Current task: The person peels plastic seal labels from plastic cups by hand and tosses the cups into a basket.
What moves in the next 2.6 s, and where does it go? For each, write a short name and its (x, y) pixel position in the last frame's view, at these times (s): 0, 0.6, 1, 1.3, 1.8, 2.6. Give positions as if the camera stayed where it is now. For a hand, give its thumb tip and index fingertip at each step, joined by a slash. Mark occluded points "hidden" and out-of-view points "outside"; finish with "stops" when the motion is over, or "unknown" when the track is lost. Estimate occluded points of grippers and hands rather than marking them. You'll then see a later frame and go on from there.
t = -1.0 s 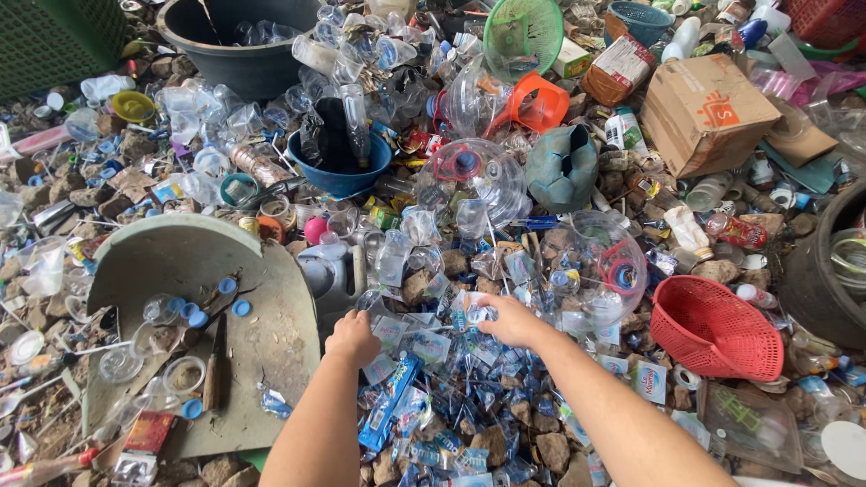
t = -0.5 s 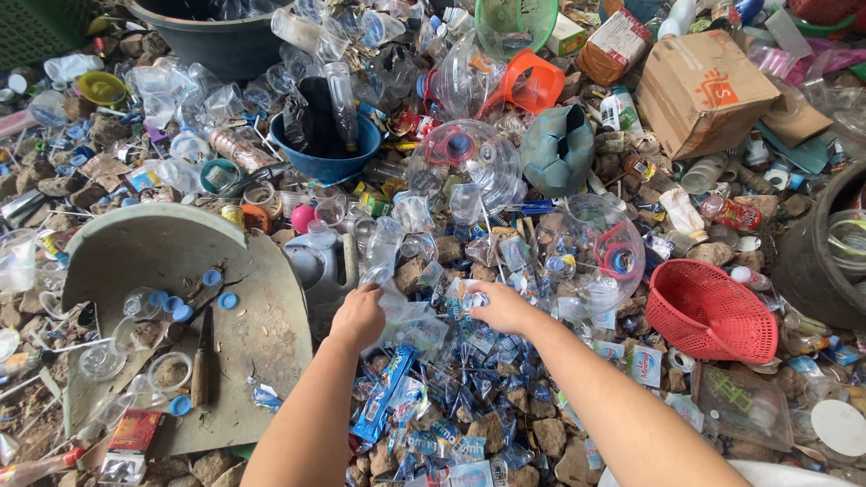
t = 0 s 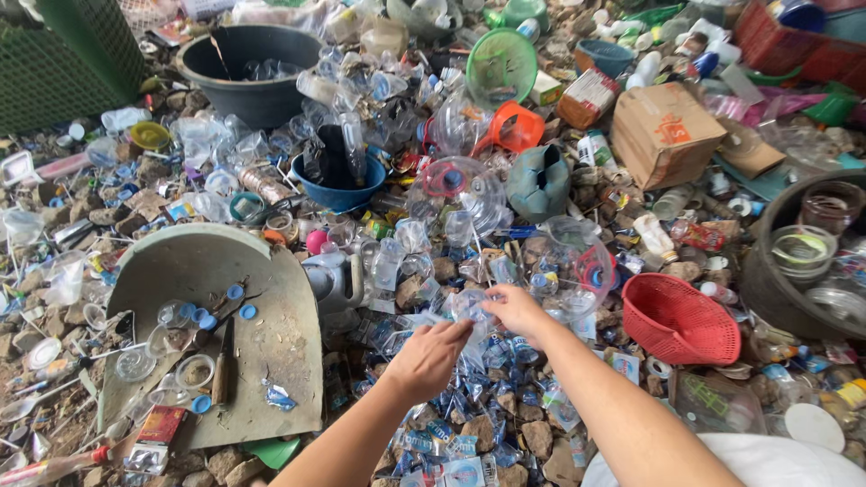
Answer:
clear plastic cup: (470, 311) (482, 307) (466, 305) (454, 307) (451, 298) (443, 308)
bunch of peeled plastic seal labels: (426, 333) (452, 412) stops
left hand: (446, 348)/(464, 325) (445, 381)/(428, 313) (491, 349)/(446, 263) (476, 346)/(443, 268) (455, 327)/(438, 260) (426, 285)/(421, 291)
right hand: (484, 303)/(483, 296) (497, 302)/(486, 283) (483, 300)/(484, 269) (469, 319)/(464, 300) (469, 313)/(465, 303) (446, 329)/(446, 323)

